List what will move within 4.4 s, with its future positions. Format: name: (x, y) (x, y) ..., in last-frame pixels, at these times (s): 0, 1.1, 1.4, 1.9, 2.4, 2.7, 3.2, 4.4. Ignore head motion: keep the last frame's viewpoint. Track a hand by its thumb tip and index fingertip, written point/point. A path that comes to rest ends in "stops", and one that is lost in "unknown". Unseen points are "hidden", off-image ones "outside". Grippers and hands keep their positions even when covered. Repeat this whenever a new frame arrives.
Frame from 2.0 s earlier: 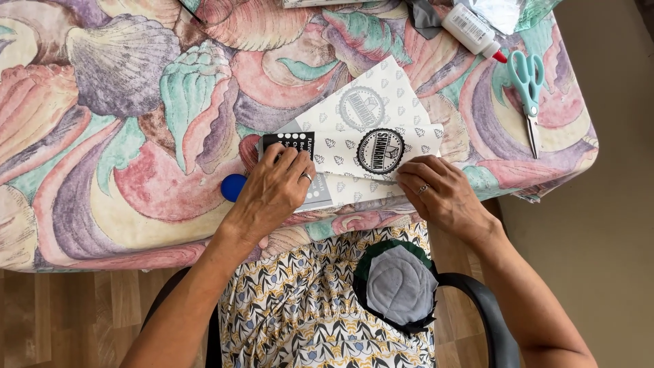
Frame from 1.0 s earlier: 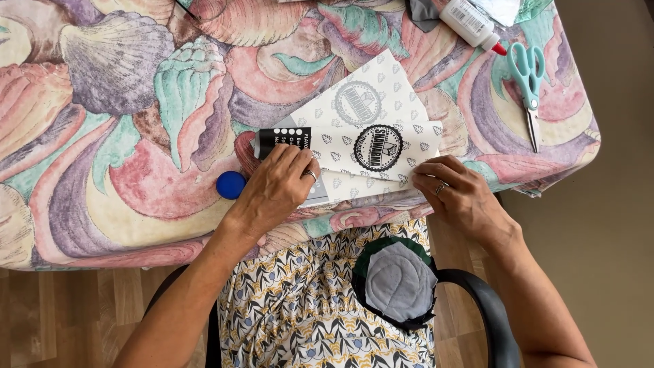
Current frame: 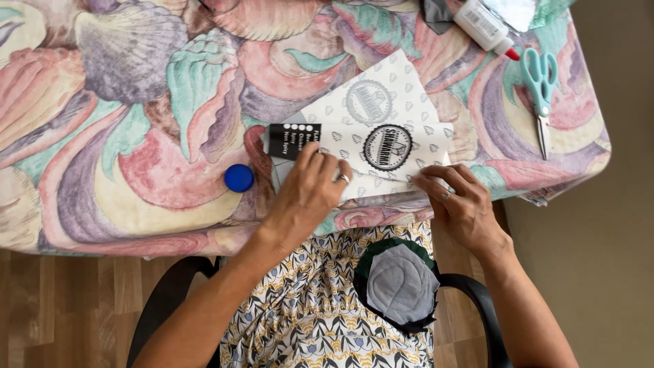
blue bottle cap: (239, 178) (276, 143) (311, 135) (352, 127) (296, 131) (406, 127) (420, 165) (470, 126)
printed shawarma paper wrapper: (363, 148) (371, 147) (365, 152) (352, 151) (356, 160) (361, 151) stops
left hand: (338, 179)/(342, 168) (347, 185)/(345, 178) (342, 199)/(360, 182) (347, 204)/(362, 173) (346, 200)/(365, 166) (352, 209)/(369, 169) (324, 200)/(368, 168) (343, 205)/(373, 169)
right hand: (428, 184)/(413, 183) (258, 153)/(243, 134) (302, 142)/(293, 130) (345, 135)/(337, 123) (285, 138)/(279, 128) (399, 137)/(394, 120) (417, 181)/(407, 159) (415, 186)/(410, 188)

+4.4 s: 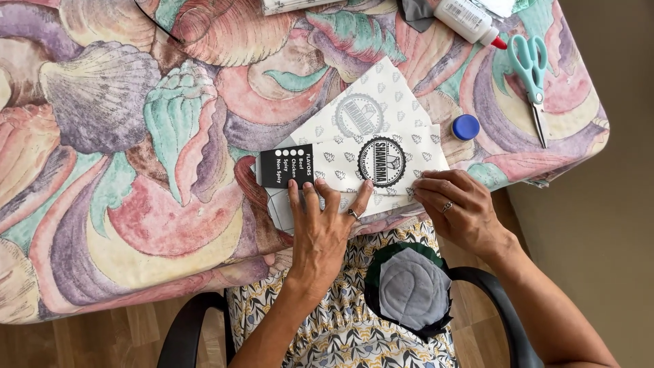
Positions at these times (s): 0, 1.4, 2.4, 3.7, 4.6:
blue bottle cap: (466, 127) (433, 135) (463, 122) (452, 129) (452, 129)
printed shawarma paper wrapper: (358, 166) (357, 165) (358, 165) (173, 176) (173, 176)
printed shawarma paper wrapper: (361, 118) (361, 118) (361, 118) (344, 155) (347, 150)
left hand: (345, 219)/(371, 181) (334, 218)/(371, 186) (344, 202)/(368, 181) (284, 203)/(277, 191) (303, 234)/(267, 192)
right hand: (417, 195)/(412, 197) (421, 152)/(418, 134) (446, 127)/(455, 117) (368, 216)/(371, 208) (426, 204)/(435, 154)

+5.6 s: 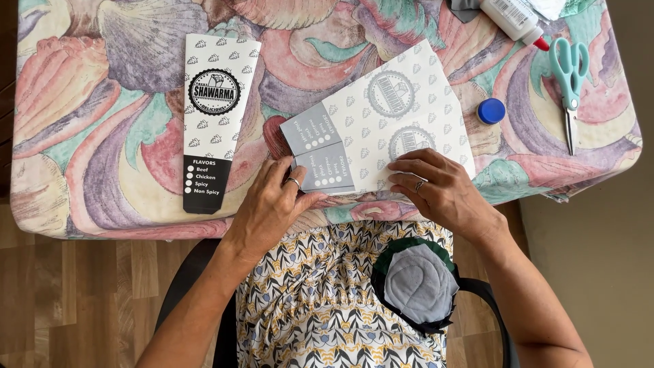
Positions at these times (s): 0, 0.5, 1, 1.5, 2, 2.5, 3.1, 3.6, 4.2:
right hand: (391, 186)/(390, 183) (392, 181)/(388, 177) (385, 182)/(386, 179) (384, 184)/(387, 178) (382, 185)/(384, 178) (383, 184)/(385, 178) (379, 189)/(382, 179) (368, 185)/(375, 175) (357, 181)/(356, 185)

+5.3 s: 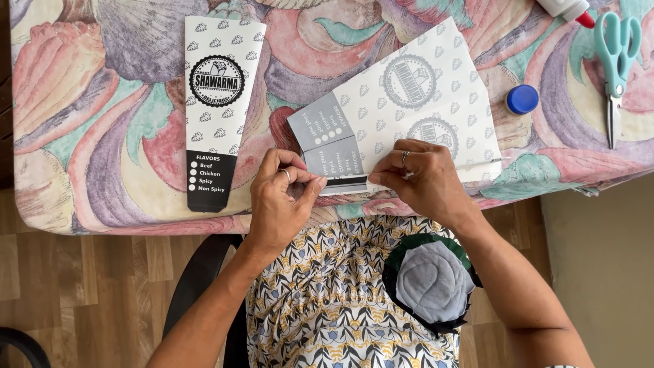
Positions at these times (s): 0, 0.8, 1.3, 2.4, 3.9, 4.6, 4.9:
blue bottle cap: (522, 99) (522, 99) (522, 99) (522, 99) (522, 99) (445, 168) (520, 159)
left hand: (322, 178)/(315, 185) (349, 194)/(354, 186) (366, 214)/(372, 181) (401, 228)/(406, 174) (395, 223)/(431, 166) (393, 222)/(427, 167) (385, 213)/(423, 165)
right hand: (370, 173)/(377, 176) (372, 173)/(376, 174) (413, 169)/(417, 173) (442, 167)/(446, 166) (482, 168)/(501, 157) (441, 187)/(441, 168) (512, 170)/(515, 152)

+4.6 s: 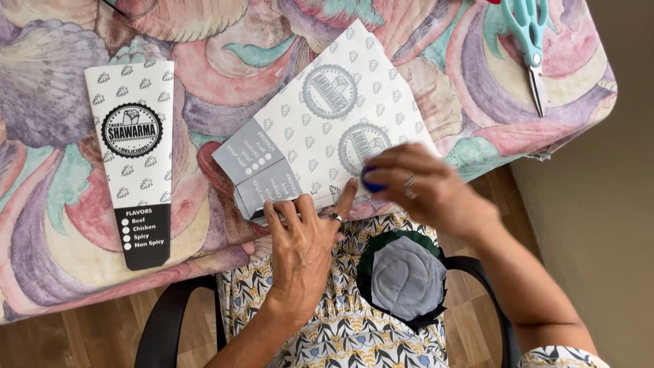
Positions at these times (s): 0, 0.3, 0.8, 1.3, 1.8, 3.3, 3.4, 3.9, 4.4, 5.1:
blue bottle cap: (373, 179) (445, 155) (417, 165) (366, 188) (326, 203) (245, 199) (208, 208) (208, 202) (187, 204) (187, 204)
printed shawarma paper wrapper: (327, 131) (330, 130) (325, 130) (324, 132) (319, 138) (310, 142) (310, 141) (315, 141) (313, 139) (311, 137)
left hand: (344, 236)/(357, 180) (333, 229)/(355, 178) (331, 231)/(353, 179) (333, 228)/(339, 183) (305, 223)/(308, 202) (260, 215)/(256, 206) (218, 217)/(207, 209) (217, 206)/(205, 193) (267, 215)/(264, 218) (261, 195)/(265, 195)
right hand: (371, 200)/(366, 182) (439, 169)/(437, 151) (406, 180)/(407, 161) (356, 202)/(352, 189) (313, 223)/(311, 208) (336, 201)/(334, 199) (336, 201)/(336, 198) (335, 209)/(336, 197) (335, 201)/(337, 196) (335, 190)/(338, 189)

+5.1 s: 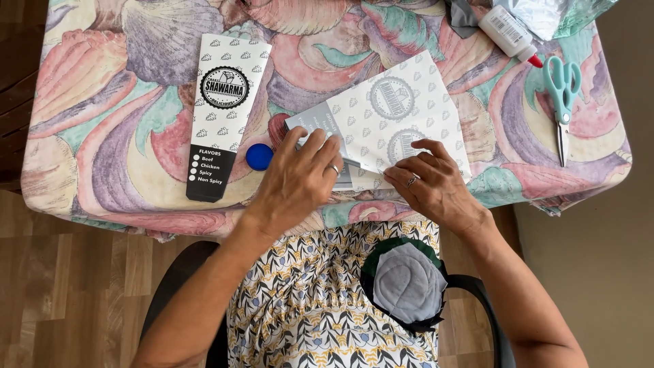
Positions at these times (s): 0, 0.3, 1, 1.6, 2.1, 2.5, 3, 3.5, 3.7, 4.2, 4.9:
printed shawarma paper wrapper: (381, 123) (387, 122) (377, 123) (379, 129) (382, 147) (381, 145) (381, 143) (385, 144) (383, 143) stops
left hand: (329, 159)/(334, 159) (365, 206)/(357, 202) (374, 198)/(356, 168) (376, 199)/(357, 167) (378, 198)/(356, 185) (340, 168)/(336, 162) (329, 164)/(328, 163) (330, 165)/(331, 164) (332, 163)/(329, 164) (336, 161)/(329, 171) (350, 161)/(348, 163)
right hand: (386, 174)/(388, 175) (391, 172)/(393, 175) (379, 164)/(373, 168) (369, 79)/(373, 75) (375, 167)/(375, 175) (370, 164)/(372, 169) (407, 172)/(402, 174) (431, 182)/(428, 181) (431, 177)/(427, 173) (440, 168)/(436, 166) (445, 178)/(443, 178)

